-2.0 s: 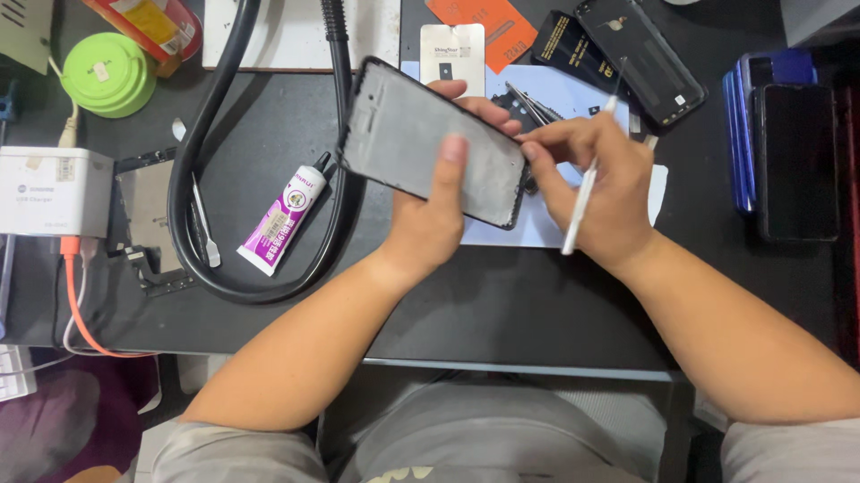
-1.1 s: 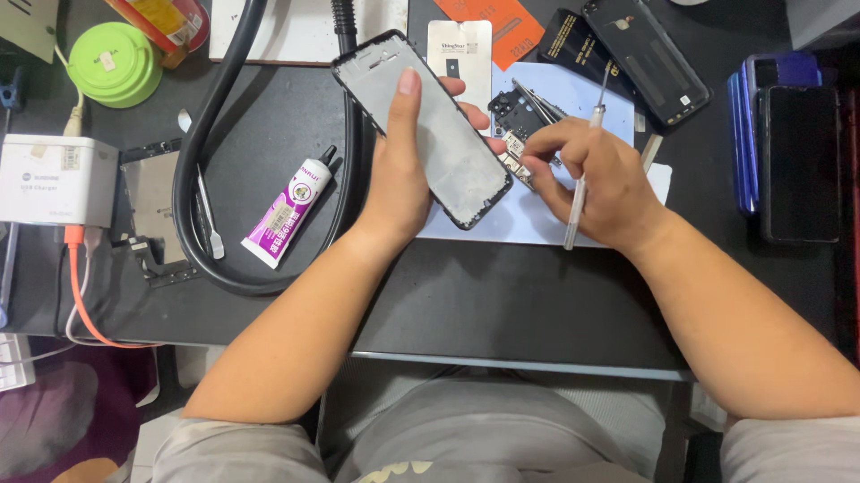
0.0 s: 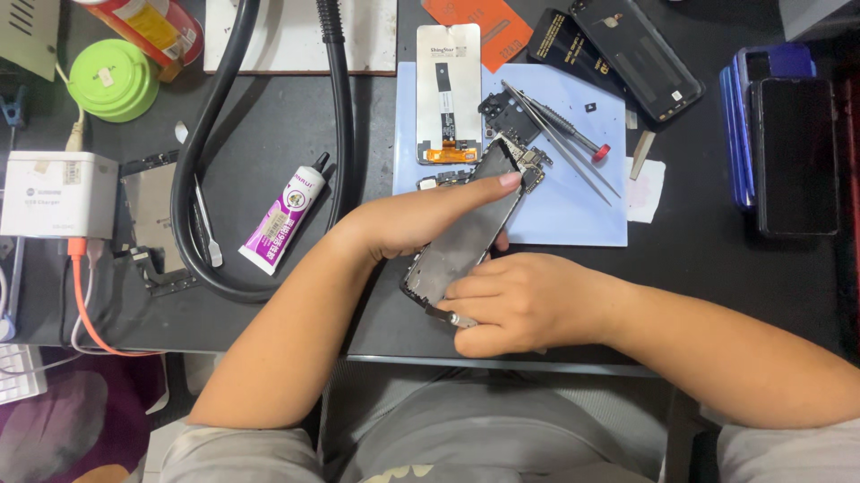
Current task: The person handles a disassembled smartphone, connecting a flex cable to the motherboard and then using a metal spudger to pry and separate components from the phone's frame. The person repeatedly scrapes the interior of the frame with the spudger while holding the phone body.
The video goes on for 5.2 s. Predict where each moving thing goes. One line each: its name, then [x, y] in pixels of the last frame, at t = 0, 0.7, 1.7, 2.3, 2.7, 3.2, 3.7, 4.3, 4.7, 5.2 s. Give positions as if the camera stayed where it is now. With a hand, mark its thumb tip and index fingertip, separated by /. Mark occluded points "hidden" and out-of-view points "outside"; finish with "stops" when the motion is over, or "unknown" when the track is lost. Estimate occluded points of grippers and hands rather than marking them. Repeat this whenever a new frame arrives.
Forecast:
black phone frame with gray metal plate: [465, 231] [461, 224] [402, 125] [427, 143] [417, 140] [404, 132] [403, 132] [403, 132] [396, 131] [395, 133]
silver metal spudger with blade tip: [461, 318] [466, 310] [589, 170] [555, 185] [538, 184] [542, 186] [541, 186] [542, 189] [587, 190] [575, 196]
left hand: [511, 178]/[500, 244] [503, 161]/[510, 222] [364, 80]/[433, 79] [446, 137]/[461, 105] [399, 103]/[449, 102] [388, 98]/[433, 91] [387, 97]/[432, 91] [387, 96]/[432, 92] [353, 97]/[425, 89] [346, 95]/[416, 90]
right hand: [478, 340]/[479, 332] [470, 326]/[484, 318] [538, 141]/[577, 158] [510, 176]/[540, 180] [504, 179]/[528, 176] [509, 183]/[530, 176] [498, 189]/[525, 178] [499, 190]/[529, 188] [585, 182]/[556, 133] [524, 164]/[530, 157]

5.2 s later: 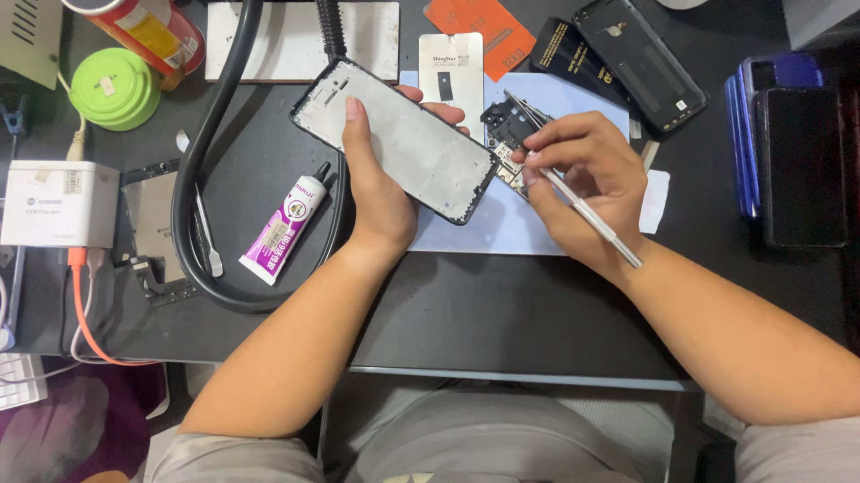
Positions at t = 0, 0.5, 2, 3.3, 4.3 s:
silver metal spudger with blade tip: [576, 203] [581, 205] [592, 182] [592, 182] [603, 185]
left hand: [347, 104]/[416, 98] [349, 107]/[418, 99] [345, 107]/[413, 97] [336, 111]/[400, 91] [334, 109]/[405, 97]
right hand: [525, 171]/[531, 164] [519, 179]/[527, 170] [529, 155]/[531, 146] [524, 164]/[534, 155] [535, 152]/[537, 143]

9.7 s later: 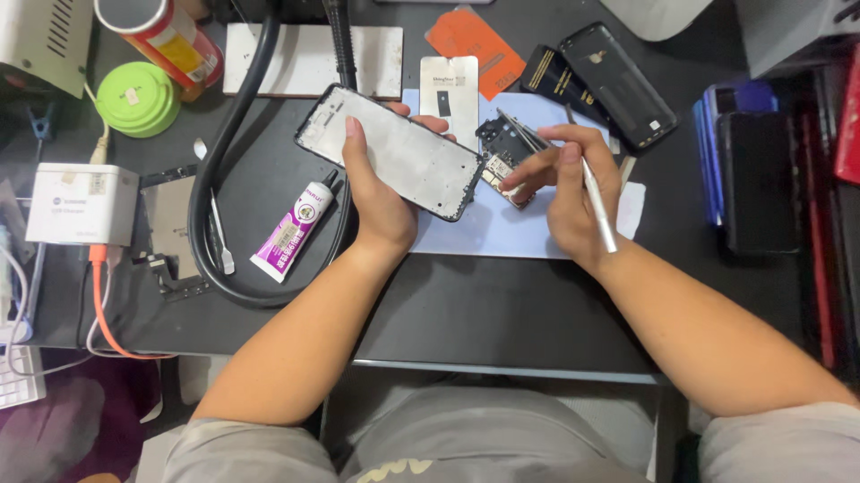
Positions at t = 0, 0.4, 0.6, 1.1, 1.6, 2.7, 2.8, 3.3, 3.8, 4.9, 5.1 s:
black phone frame with gray metal plate: [390, 152] [387, 161] [401, 168] [466, 182] [450, 204] [441, 218] [438, 218] [439, 225] stops
silver metal spudger with blade tip: [591, 185] [558, 192] [548, 202] [571, 222] [555, 240] [588, 208] [573, 207] [541, 211] [535, 210] stops
left hand: [346, 124]/[403, 113] [359, 139]/[404, 122] [403, 150]/[414, 125] [494, 203]/[474, 143] [466, 243]/[491, 203] [452, 248]/[469, 211] [453, 250]/[468, 212] [454, 253]/[477, 212] [453, 255]/[474, 214] stops
right hand: [571, 147]/[546, 138] [517, 178]/[546, 177] [474, 242]/[539, 188] [496, 249]/[544, 194] [488, 266]/[531, 214] [579, 215]/[568, 176] [562, 215]/[559, 174] [541, 217]/[529, 202] [540, 216]/[529, 205] stops

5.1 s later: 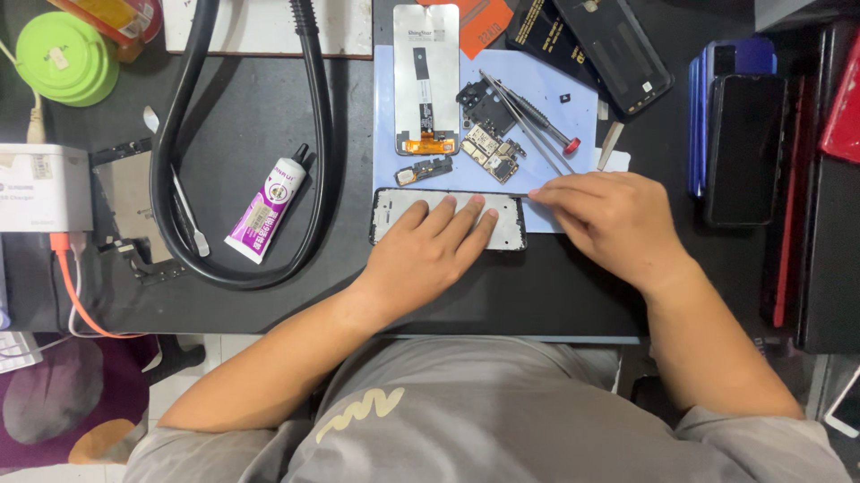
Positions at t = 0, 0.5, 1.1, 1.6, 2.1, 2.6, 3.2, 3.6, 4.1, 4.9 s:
silver metal spudger with blade tip: [542, 200] [539, 201] [531, 201] [530, 200] [526, 197] [548, 206] [509, 197] [492, 203] [512, 200] [553, 187]
right hand: [551, 205]/[538, 197] [547, 205]/[532, 198] [539, 207]/[525, 198] [543, 208]/[529, 197] [539, 207]/[524, 196] [526, 210]/[520, 172] [509, 197]/[513, 181] [507, 201]/[511, 187] [512, 203]/[517, 183] [525, 199]/[528, 180]

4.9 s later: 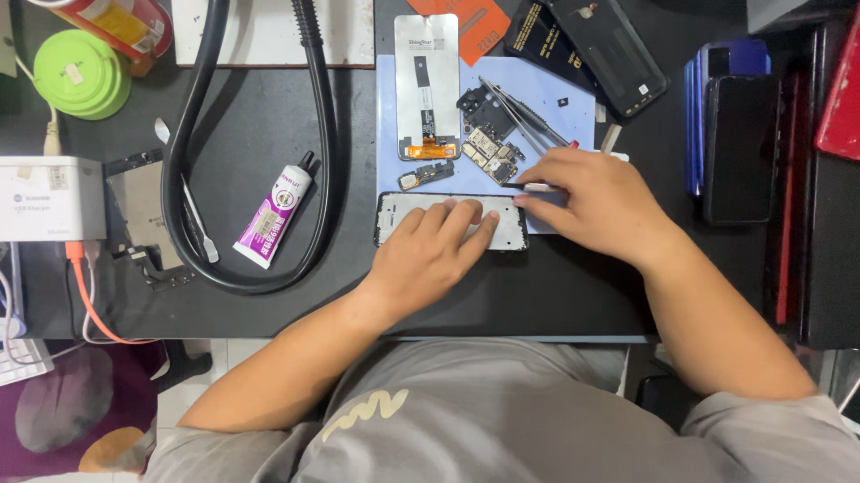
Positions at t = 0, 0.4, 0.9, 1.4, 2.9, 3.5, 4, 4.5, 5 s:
silver metal spudger with blade tip: [551, 189] [507, 192] [516, 201] [542, 202] [551, 205] [547, 204] [539, 201] [536, 199] [528, 189]
right hand: [524, 202]/[526, 183] [520, 199]/[533, 195] [526, 203]/[528, 192] [538, 210]/[546, 197] [564, 213]/[548, 200] [561, 206]/[542, 199] [562, 206]/[536, 196] [550, 203]/[535, 192] [515, 199]/[516, 187]

